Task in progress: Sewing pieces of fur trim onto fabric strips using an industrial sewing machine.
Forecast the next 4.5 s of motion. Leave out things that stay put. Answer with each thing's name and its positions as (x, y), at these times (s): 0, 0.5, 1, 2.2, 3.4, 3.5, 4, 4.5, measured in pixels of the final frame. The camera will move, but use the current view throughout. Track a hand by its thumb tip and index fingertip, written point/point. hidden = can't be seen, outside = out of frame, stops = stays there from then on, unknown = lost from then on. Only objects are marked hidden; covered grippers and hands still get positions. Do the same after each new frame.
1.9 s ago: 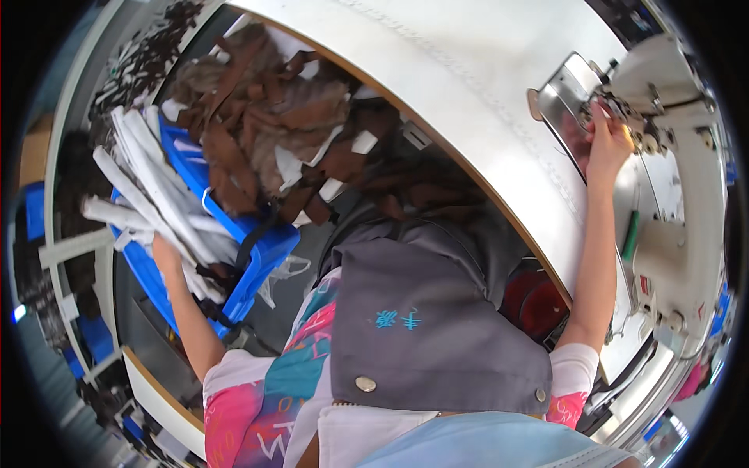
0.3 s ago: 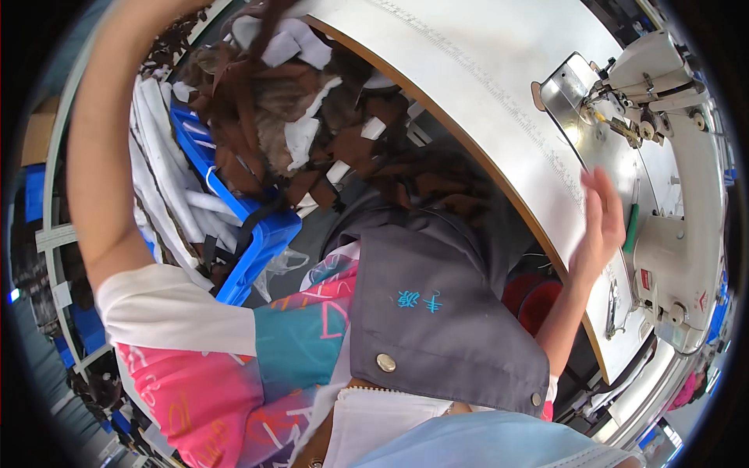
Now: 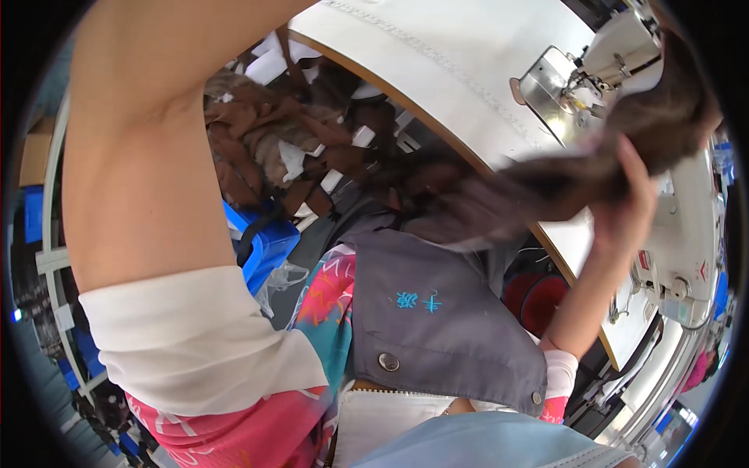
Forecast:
brown fur strip with white backing: (573, 181) (546, 213) (521, 169) (522, 188) (498, 170) (507, 168) (524, 163) (529, 162)
left hand: (571, 108)/(575, 88) (559, 181)/(559, 178) (527, 150)/(531, 164) (502, 171)/(510, 161) (528, 102)/(535, 101) (539, 100)/(542, 97) (538, 93)/(545, 92) (524, 88)/(546, 92)
right hand: (625, 142)/(622, 118) (558, 235)/(565, 217) (507, 203)/(520, 186) (515, 194)/(531, 198) (523, 153)/(523, 118) (535, 135)/(537, 110) (544, 128)/(547, 122) (550, 125)/(552, 118)

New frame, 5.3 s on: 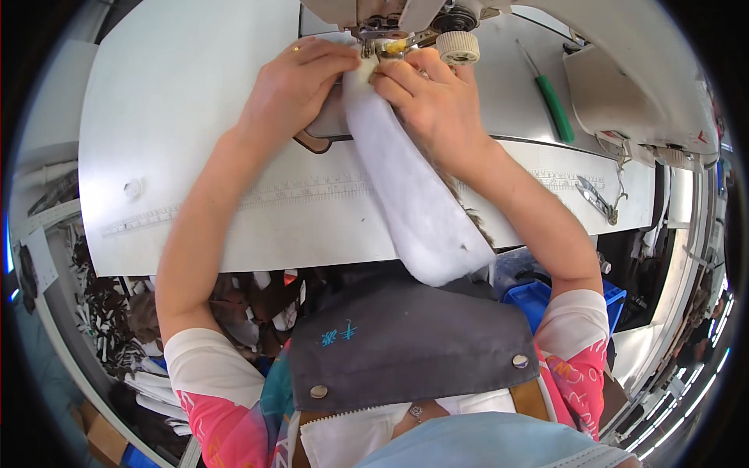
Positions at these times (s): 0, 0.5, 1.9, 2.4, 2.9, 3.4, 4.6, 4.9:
brown fur strip with white backing: (406, 181) (405, 176) (364, 266) (364, 265) (372, 249) (378, 225) (372, 215) (378, 212)
green-handled awl: (549, 97) (549, 97) (549, 97) (549, 97) (549, 97) (543, 87) (448, 157) (399, 112)
left hand: (333, 69)/(350, 59) (328, 95)/(344, 62) (380, 315)/(379, 287) (384, 309)/(380, 321) (371, 152)/(366, 105) (368, 159)/(375, 117) (356, 163)/(369, 122) (357, 166)/(371, 125)
right hand: (393, 98)/(386, 91) (443, 160)/(443, 149) (385, 117)/(369, 137) (359, 279)/(346, 281) (369, 275)/(355, 279) (547, 111)/(558, 100) (446, 194)/(441, 147) (405, 133)/(408, 99)

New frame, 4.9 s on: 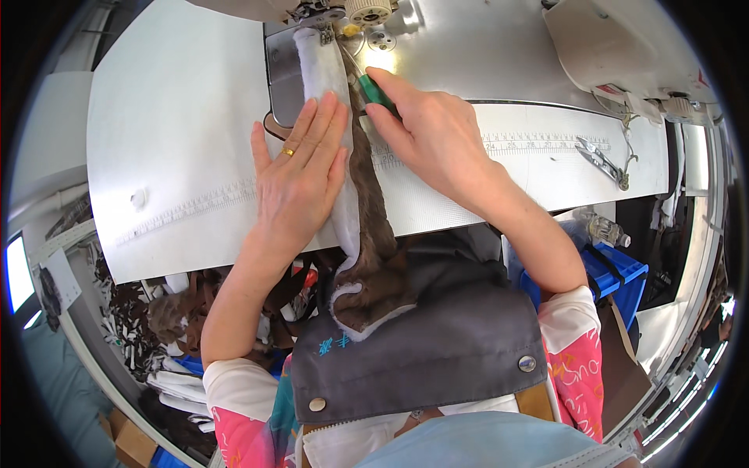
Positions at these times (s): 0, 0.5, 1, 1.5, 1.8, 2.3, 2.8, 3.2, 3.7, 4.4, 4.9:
brown fur strip with white backing: (360, 193) (360, 194) (361, 195) (362, 191) (360, 183) (358, 191) (354, 200) (356, 207) (355, 205) (358, 188) (352, 176)
green-handled awl: (372, 91) (367, 115) (376, 90) (377, 159) (405, 138) (362, 112) (386, 148) (405, 179) (391, 137) (380, 168) (407, 146)
left hand: (336, 150)/(342, 108) (335, 148)/(340, 105) (335, 148)/(341, 104) (335, 139)/(342, 99) (333, 122)/(335, 81) (333, 122)/(337, 91) (338, 130)/(340, 98) (340, 139)/(346, 110) (340, 138)/(342, 110) (347, 140)/(347, 107) (339, 102)/(338, 73)
right hand: (375, 110)/(375, 76) (378, 129)/(364, 99) (384, 107)/(377, 81) (393, 174)/(372, 136) (405, 164)/(392, 120) (365, 131)/(362, 92) (390, 202)/(375, 165) (411, 204)/(406, 163) (394, 163)/(391, 118) (394, 186)/(372, 145) (415, 170)/(407, 123)

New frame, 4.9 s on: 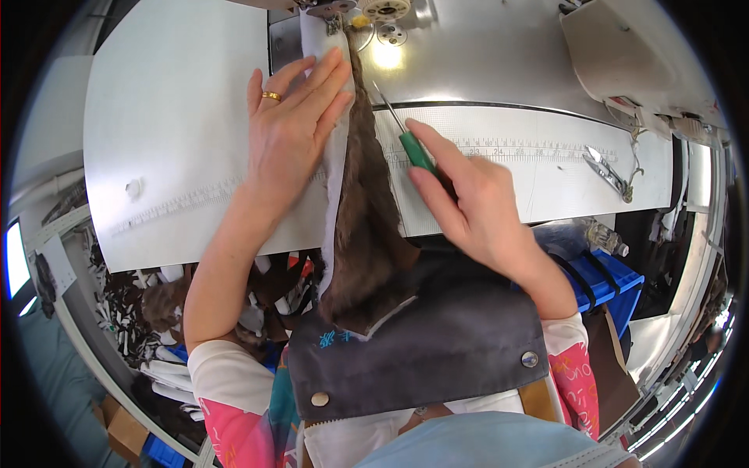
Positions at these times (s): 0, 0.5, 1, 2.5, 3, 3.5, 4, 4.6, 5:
brown fur strip with white backing: (355, 175) (350, 186) (354, 187) (346, 208) (347, 191) (354, 174) (355, 165) (343, 155) (333, 147)
green-handled awl: (413, 149) (396, 123) (380, 99) (407, 211) (441, 228) (390, 123) (393, 81) (410, 106) (404, 79)
left hand: (344, 98)/(345, 68) (342, 150)/(343, 110) (335, 148)/(342, 109) (337, 156)/(344, 116) (340, 163)/(343, 127) (346, 167)/(353, 135) (353, 175)/(353, 144) (346, 144)/(348, 120) (339, 100)/(345, 75)
right hand: (420, 174)/(414, 125) (394, 195)/(383, 147) (383, 119)/(379, 80) (429, 226)/(407, 191) (450, 251)/(433, 208) (407, 143)/(402, 112) (406, 95)/(400, 74) (426, 117)/(412, 91) (423, 99)/(415, 76)

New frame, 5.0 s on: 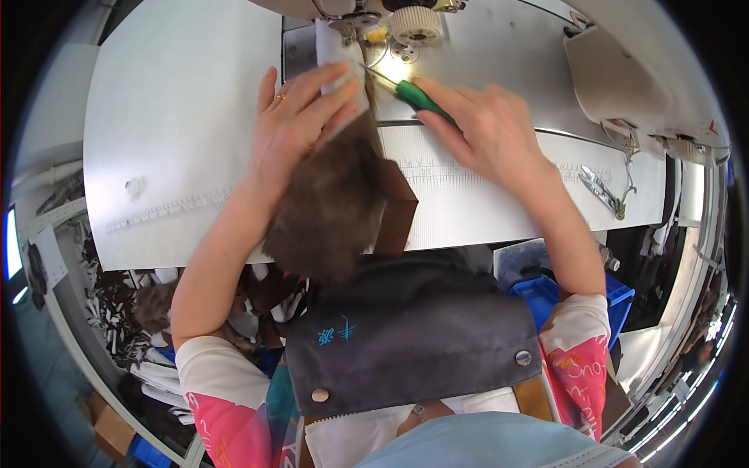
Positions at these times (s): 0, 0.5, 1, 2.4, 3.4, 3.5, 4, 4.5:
brown fur strip with white backing: (339, 158) (339, 161) (336, 165) hidden (353, 155) (355, 155) (358, 143) (351, 126)
green-handled awl: (412, 96) (415, 170) (405, 183) (377, 179) (424, 189) (454, 164) (406, 89) (419, 98)
right hand: (428, 116)/(422, 93) (434, 191)/(426, 170) (422, 196)/(415, 177) (390, 207)/(393, 167) (445, 203)/(420, 169) (465, 187)/(450, 142) (429, 106)/(409, 80) (435, 117)/(415, 91)

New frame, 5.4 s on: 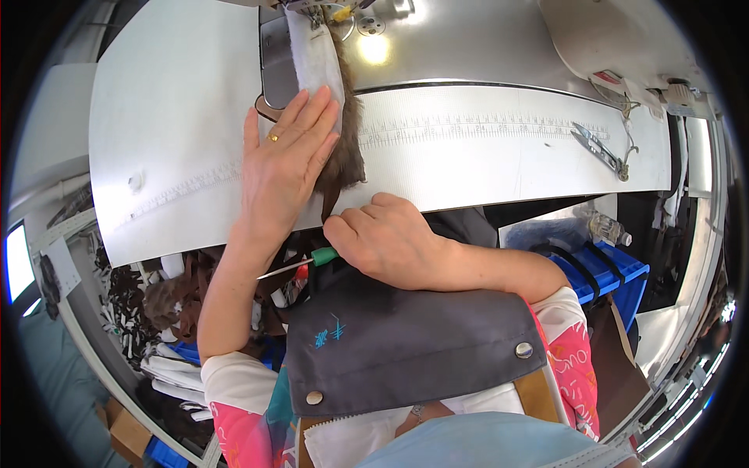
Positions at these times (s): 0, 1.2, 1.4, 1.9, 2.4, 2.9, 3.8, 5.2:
green-handled awl: (321, 256) (337, 259) (340, 260) (338, 260) (339, 263) (362, 239) (366, 113) (359, 81)
left hand: (330, 135)/(330, 103) (335, 170)/(338, 149) (342, 183)/(345, 155) (333, 180)/(342, 154) (343, 176)/(340, 168) (344, 162)/(345, 149) (341, 172)/(337, 118) (347, 170)/(346, 116)
right hand: (351, 239)/(347, 233) (363, 240)/(367, 241) (364, 240)/(368, 241) (362, 239)/(368, 241) (363, 240)/(366, 241) (373, 223)/(370, 211) (372, 142)/(374, 99) (368, 101)/(363, 67)

